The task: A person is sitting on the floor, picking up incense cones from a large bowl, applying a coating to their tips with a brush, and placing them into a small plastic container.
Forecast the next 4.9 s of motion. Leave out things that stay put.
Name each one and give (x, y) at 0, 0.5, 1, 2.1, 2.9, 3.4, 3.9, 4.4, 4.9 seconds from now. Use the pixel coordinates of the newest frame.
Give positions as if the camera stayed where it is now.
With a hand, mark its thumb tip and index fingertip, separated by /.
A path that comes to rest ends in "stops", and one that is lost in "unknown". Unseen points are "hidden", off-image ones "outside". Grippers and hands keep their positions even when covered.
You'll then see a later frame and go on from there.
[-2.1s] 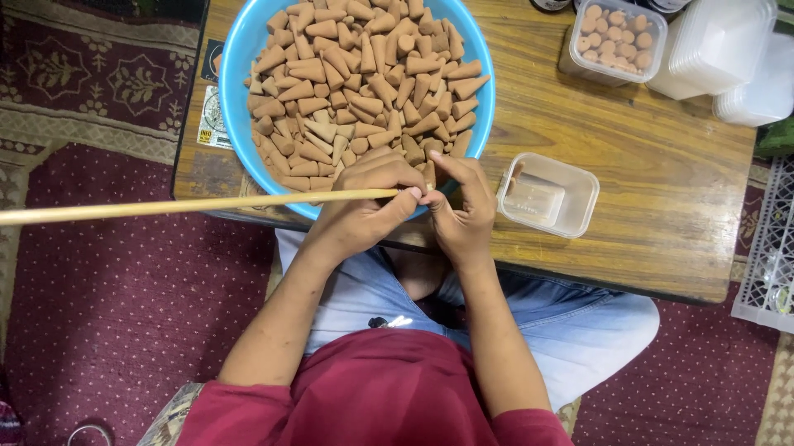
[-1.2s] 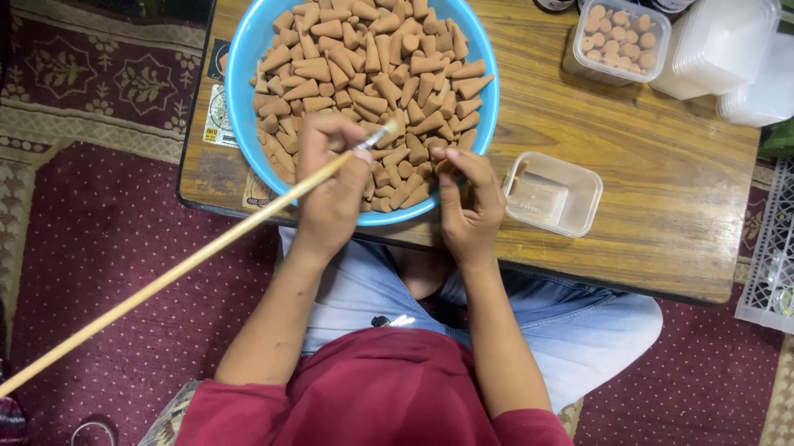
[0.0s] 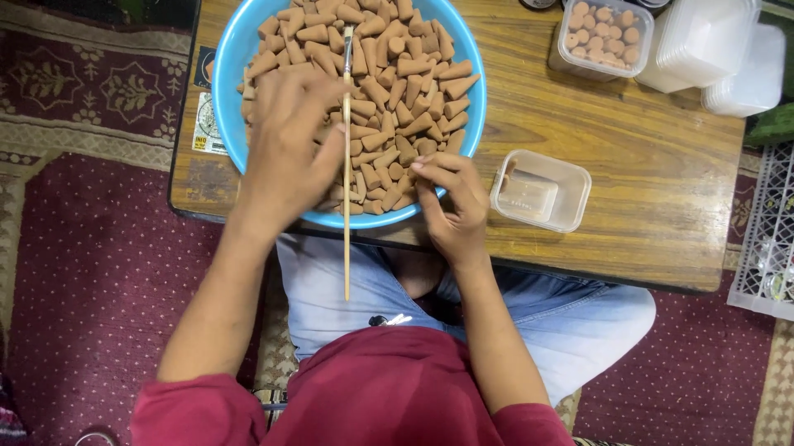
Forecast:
long wooden paintbrush: (347, 161) (347, 161) (347, 161) (347, 161) (347, 161) (347, 161) (343, 158) (319, 177) (311, 184)
brown incense cone: (421, 173) (445, 206) (513, 217) hidden (495, 209) (495, 209) (495, 209) (495, 209) hidden
left hand: (335, 126)/(347, 87) (436, 202)/(444, 200) (512, 210)/(517, 200) (525, 203)/(511, 203) (362, 133)/(350, 105) (344, 152)/(358, 139) (335, 151)/(346, 133) (341, 133)/(340, 129) (336, 141)/(337, 116)
right hand: (414, 181)/(414, 166) (428, 223)/(456, 183) (597, 209)/(623, 177) (572, 200)/(579, 175) (502, 228)/(512, 208) (505, 225)/(507, 206) (508, 227)/(508, 216) (496, 229)/(508, 216) (457, 214)/(455, 202)

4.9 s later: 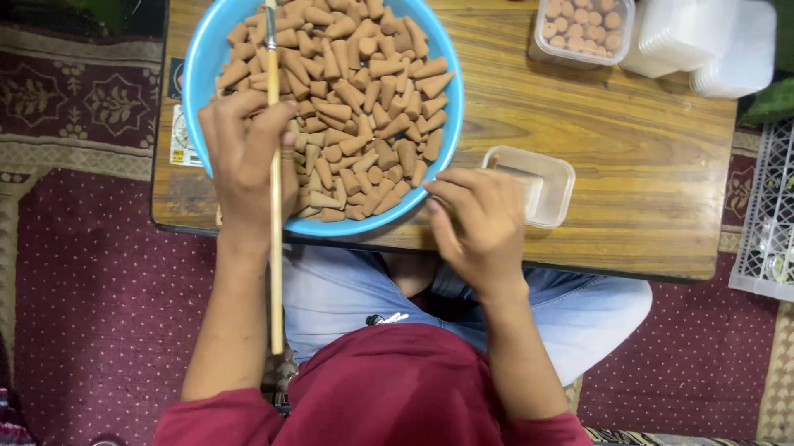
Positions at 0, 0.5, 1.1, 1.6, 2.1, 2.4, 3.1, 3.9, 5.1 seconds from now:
long wooden paintbrush: (275, 173) (267, 242) (302, 216) (312, 217) (319, 225) (320, 230) (143, 201) (134, 236) (189, 84)
left hand: (297, 129)/(299, 104) (277, 136)/(281, 134) (336, 162)/(323, 162) (345, 161)/(335, 170) (353, 159)/(335, 168) (369, 185)/(339, 183) (236, 147)/(254, 137) (226, 128)/(239, 135) (339, 149)/(342, 143)
right hand: (429, 196)/(426, 184) (389, 165)/(382, 153) (388, 168)/(383, 157) (389, 171)/(385, 159) (388, 173)/(383, 160) (387, 170)/(381, 157) (353, 143)/(341, 122) (337, 132)/(329, 117) (375, 155)/(371, 138)

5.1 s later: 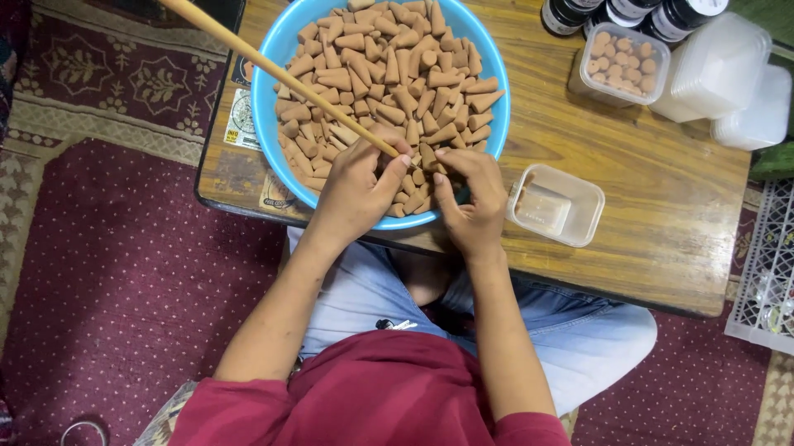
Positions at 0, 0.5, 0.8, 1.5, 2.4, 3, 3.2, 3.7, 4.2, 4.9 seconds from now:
long wooden paintbrush: (285, 78) (210, 103) (221, 141) (191, 178) (212, 214) (211, 222) (204, 219) (178, 136) (222, 183) (225, 202)
brown incense cone: hidden hidden hidden hidden hidden hidden hidden (398, 146) (429, 178) (434, 185)
left hand: (407, 158)/(410, 153) (396, 149)/(382, 149) (380, 147)/(374, 151) (324, 115)/(331, 115) (277, 107)/(289, 95) (287, 116)/(294, 102) (285, 118)/(289, 103) (294, 121)/(304, 125) (394, 172)/(383, 170) (413, 181)/(401, 179)
right hand: (435, 168)/(436, 152) (442, 172)/(453, 156) (435, 176)/(451, 169) (436, 157)/(422, 151) (398, 119)/(379, 101) (352, 78)/(352, 60) (353, 76)/(356, 70) (408, 159)/(399, 135) (433, 183)/(441, 165) (436, 188)/(453, 173)

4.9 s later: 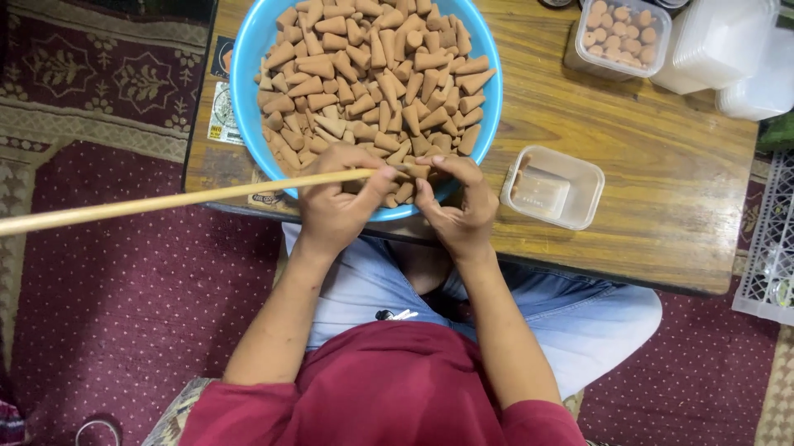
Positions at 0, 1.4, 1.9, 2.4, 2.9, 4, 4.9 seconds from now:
long wooden paintbrush: (198, 197) (191, 154) (191, 159) (191, 156) (191, 171) (204, 194) (217, 237)
left hand: (393, 167)/(381, 166) (392, 157)/(384, 165) (395, 162)/(398, 164) (390, 154)/(397, 159) (391, 158)/(400, 159) (403, 169)/(411, 168) (401, 175)/(414, 182)
right hand: (419, 173)/(434, 157) (420, 164)/(415, 160) (424, 170)/(420, 165) (422, 176)/(423, 168) (419, 174)/(422, 165) (424, 172)/(423, 155) (424, 168)/(430, 153)

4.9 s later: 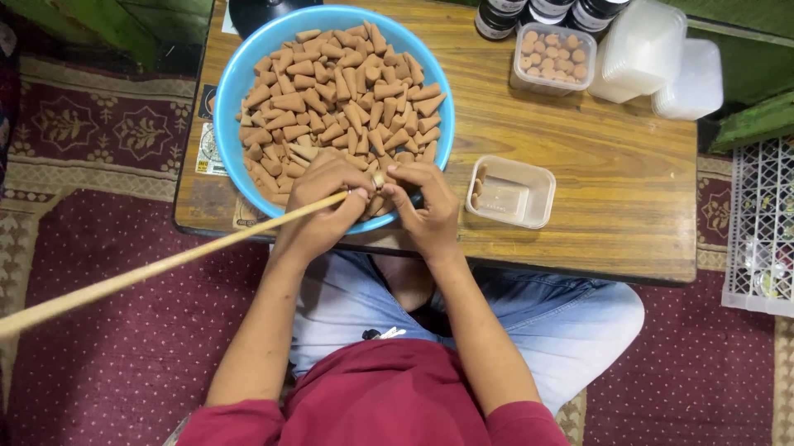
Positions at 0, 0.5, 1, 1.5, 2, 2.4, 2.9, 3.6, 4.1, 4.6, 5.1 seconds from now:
long wooden paintbrush: (198, 251) (210, 262) (207, 270) (231, 281) (203, 255) (210, 255) (184, 256) (213, 274) (219, 296) (241, 286) (238, 301)
left hand: (364, 187)/(376, 192) (362, 182)/(374, 187) (368, 183)/(378, 187) (348, 169)/(358, 174) (371, 189)/(376, 196) (370, 190)/(373, 202) (354, 171)/(355, 183) (360, 175)/(363, 184) (362, 196)/(364, 203) (362, 193)/(362, 199) (366, 202)/(366, 203)

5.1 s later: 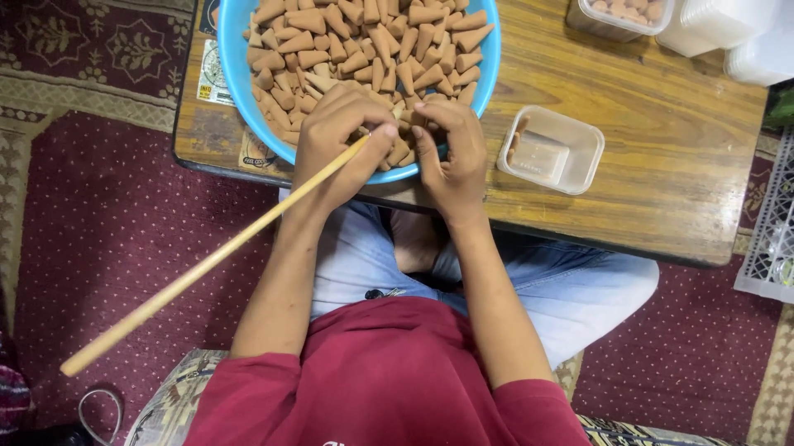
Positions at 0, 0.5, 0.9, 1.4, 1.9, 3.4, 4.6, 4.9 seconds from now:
long wooden paintbrush: (242, 237) (232, 226) (236, 208) (245, 225) (261, 232) (217, 174) (208, 193) (214, 197)
left hand: (392, 133)/(391, 135) (384, 117)/(390, 120) (398, 129)/(401, 127) (389, 113)/(395, 115) (400, 129)/(407, 132) (391, 124)/(393, 121) (390, 124)/(397, 133) (388, 119)/(400, 126)
right hand: (414, 127)/(420, 106) (417, 117)/(415, 99) (416, 113)/(411, 96) (419, 111)/(421, 89) (421, 112)/(423, 94) (414, 120)/(424, 90) (419, 116)/(410, 100) (421, 117)/(411, 102)

